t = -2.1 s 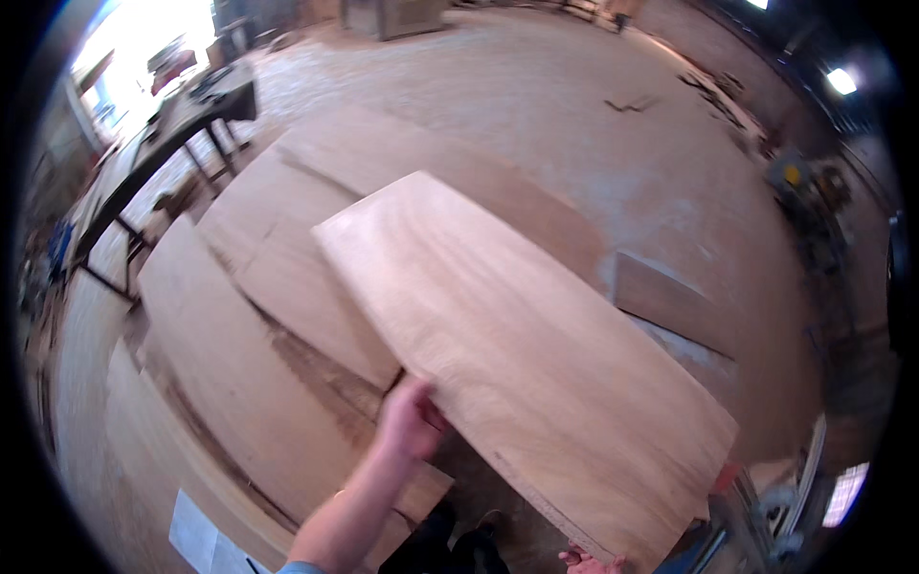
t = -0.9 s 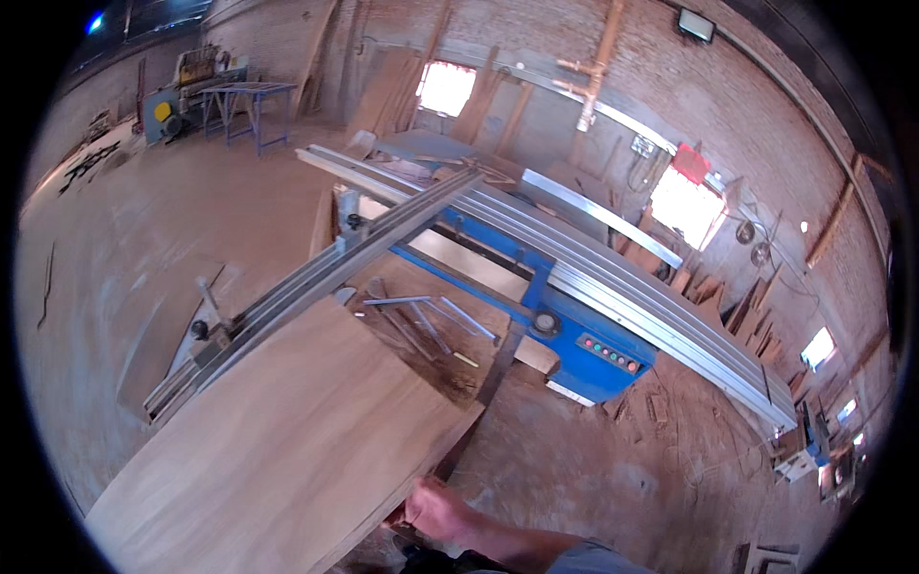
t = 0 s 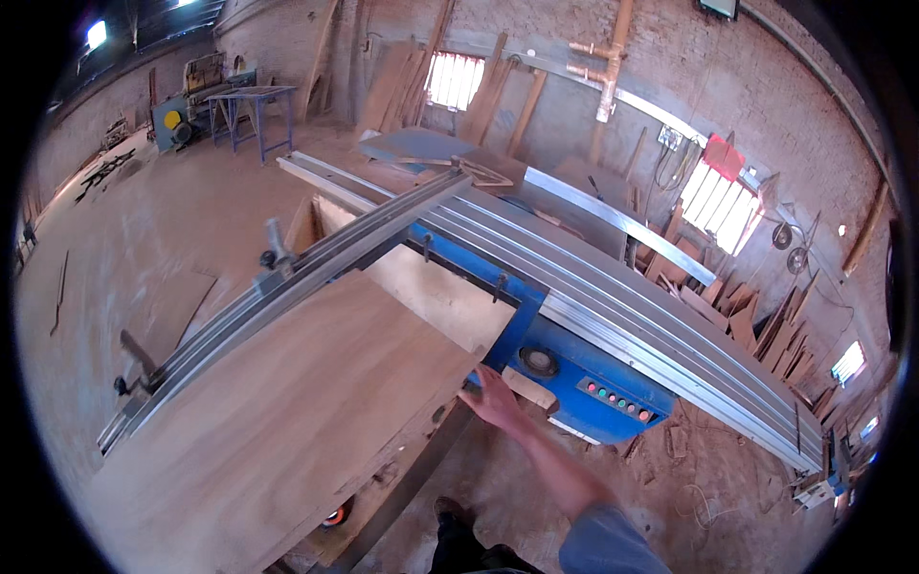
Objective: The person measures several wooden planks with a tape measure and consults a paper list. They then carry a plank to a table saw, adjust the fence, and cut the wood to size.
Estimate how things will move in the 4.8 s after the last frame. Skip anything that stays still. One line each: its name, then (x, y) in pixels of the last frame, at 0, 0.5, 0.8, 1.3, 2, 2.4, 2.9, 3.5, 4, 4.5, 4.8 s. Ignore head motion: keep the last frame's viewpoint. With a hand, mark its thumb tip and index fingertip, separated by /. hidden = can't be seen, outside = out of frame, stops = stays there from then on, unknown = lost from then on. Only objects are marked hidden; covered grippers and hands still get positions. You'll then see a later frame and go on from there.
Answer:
wide wooden plank: (287, 416) (333, 411) (357, 411) (407, 402) (460, 310) (467, 298) (467, 302) (475, 297) stops
saw's sliding table with aluminium crosscut fence: (327, 255) (321, 265) (318, 267) (323, 271) (350, 270) (361, 275) (366, 277) (371, 274) (368, 286) (339, 311) (346, 303)
left hand: outside/(214, 571) outside outside (392, 560)/(395, 545) (472, 365)/(459, 361) (481, 346)/(474, 344) (489, 347)/(488, 344) (498, 335)/(499, 331) (506, 329)/(505, 326) (558, 338)/(551, 342) (553, 418)/(535, 424)
right hand: (463, 388)/(473, 365) (452, 373)/(446, 361) (457, 377)/(449, 362) (474, 393)/(467, 379) (528, 414)/(514, 408) (557, 401)/(552, 393) (563, 404)/(560, 396) (560, 404)/(558, 396) (561, 400)/(555, 394) stops

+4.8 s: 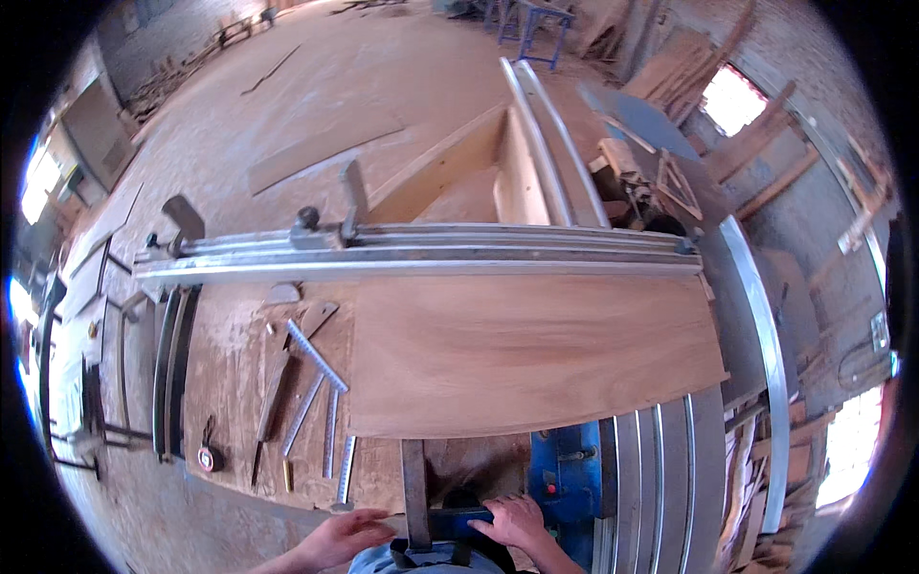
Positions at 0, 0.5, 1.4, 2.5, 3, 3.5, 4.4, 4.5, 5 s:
wide wooden plank: (546, 352) (546, 352) (578, 324) (578, 324) (576, 320) (573, 320) (568, 311) stops
saw's sliding table with aluminium crosscut fence: (438, 251) (497, 242) (526, 229) (517, 227) (518, 227) (519, 225) (517, 222) (500, 220) (534, 219)
left hand: (382, 533)/(386, 516) (463, 419)/(463, 390) (497, 266)/(494, 230) (502, 262)/(493, 234) (504, 261)/(495, 232) (504, 257)/(494, 232) (500, 251)/(492, 224) (498, 250)/(489, 223) unknown
right hand: (473, 524)/(488, 505) (452, 526)/(470, 511) (605, 364)/(623, 353) (603, 357)/(619, 345) (605, 354)/(621, 340) (601, 350)/(617, 338) (597, 342)/(614, 329) unknown

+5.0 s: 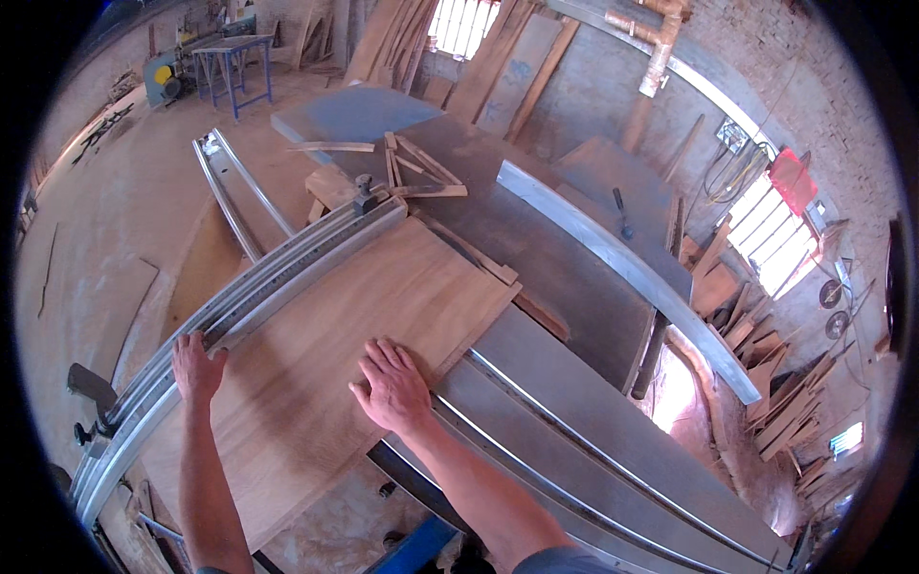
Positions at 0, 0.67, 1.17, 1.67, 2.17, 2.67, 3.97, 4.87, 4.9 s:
wide wooden plank: (327, 362) (321, 361) (320, 361) (303, 378) (286, 422) (274, 472) stops
saw's sliding table with aluminium crosscut fence: (241, 301) (240, 299) (238, 300) (214, 320) (166, 389) (152, 406) (164, 392) (148, 399) (148, 399)
right hand: (356, 384)/(367, 358) (353, 380)/(364, 355) (350, 379)/(361, 351) (359, 381)/(366, 354) (393, 382)/(399, 353) (418, 547)/(416, 529) (411, 557)/(418, 535) stops

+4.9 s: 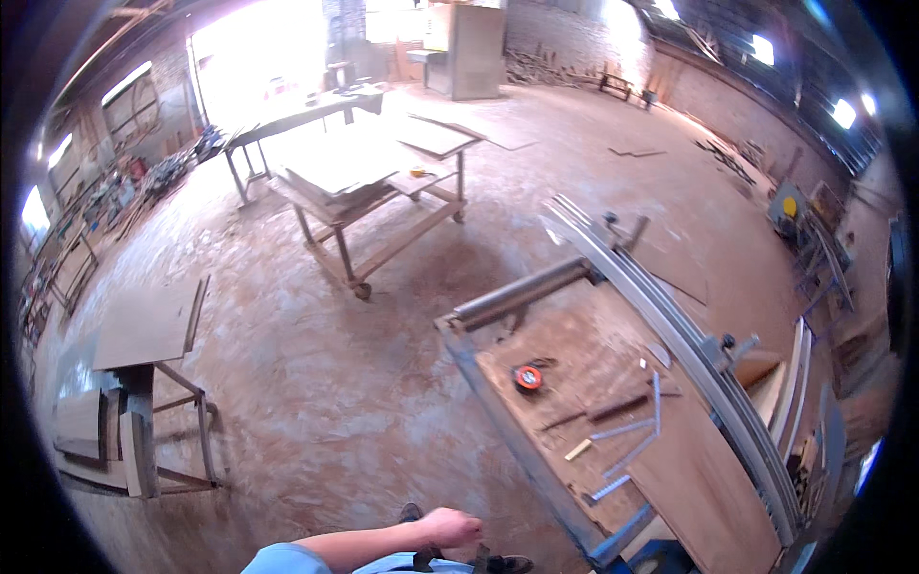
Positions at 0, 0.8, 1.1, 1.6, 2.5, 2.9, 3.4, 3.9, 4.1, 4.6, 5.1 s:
left hand: (476, 538)/(471, 532) (324, 386)/(324, 388) (312, 321)/(311, 320) (318, 225)/(317, 222) (331, 237)/(331, 245) (349, 246)/(350, 250) (397, 289)/(399, 293) (486, 409)/(489, 410) (538, 429)/(539, 431) (637, 408)/(640, 403) (687, 371)/(691, 357)
right hand: outside (423, 399)/(427, 401) (417, 333)/(419, 334) (406, 286)/(413, 287) (370, 270)/(378, 273) (365, 290)/(373, 298) (375, 409)/(382, 419) (413, 519)/(418, 526) (434, 554)/(437, 558) outside (611, 568)/outside

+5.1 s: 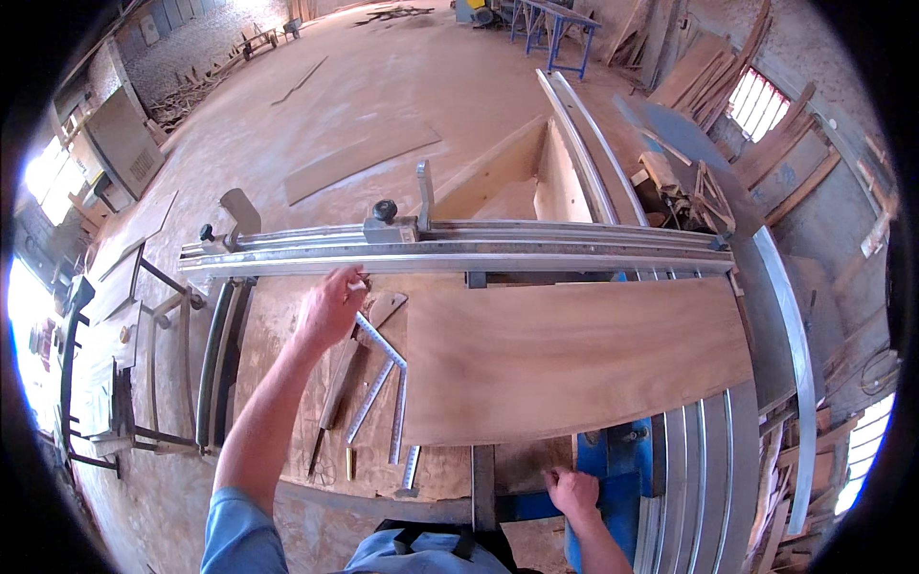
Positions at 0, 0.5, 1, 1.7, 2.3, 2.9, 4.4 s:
grey flip stop with black knob: (412, 214) (420, 212) (407, 230) (411, 247) stops
left hand: (361, 294)/(357, 272) (420, 163)/(409, 174) (417, 279)/(408, 276) (394, 222)/(392, 207) (399, 221)/(398, 214) (387, 223)/(396, 207) (340, 206)/(353, 202)

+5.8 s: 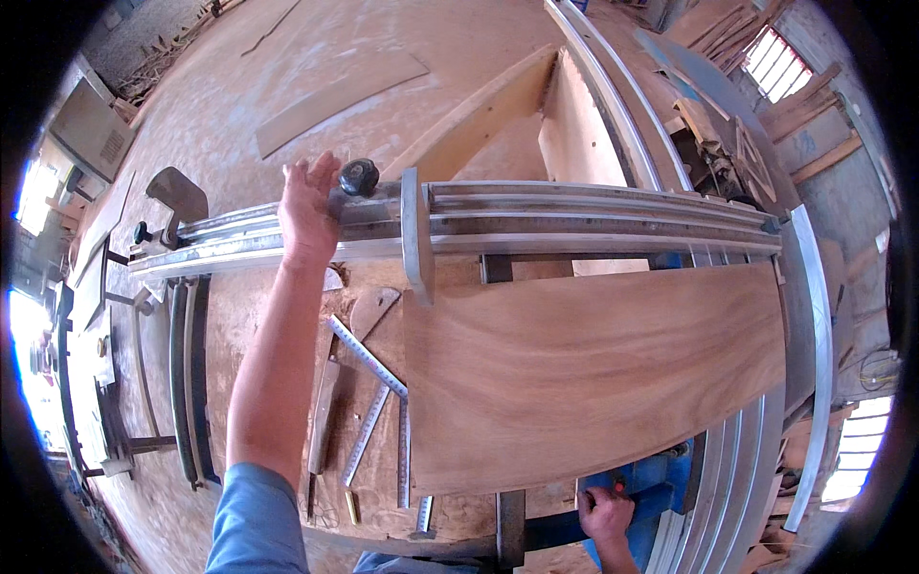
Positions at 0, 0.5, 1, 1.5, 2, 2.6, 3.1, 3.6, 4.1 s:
grey flip stop with black knob: (405, 222) (405, 222) (400, 222) (400, 224) (402, 221) (404, 221) (401, 225) (387, 227) (379, 233)
left hand: (285, 166)/(310, 158) (276, 164)/(292, 157) (351, 223)/(351, 191) (347, 223)/(346, 191) (348, 222)/(348, 188) (384, 167)/(361, 166) (383, 164)/(365, 168) (372, 162)/(369, 156) (370, 163)/(373, 162)

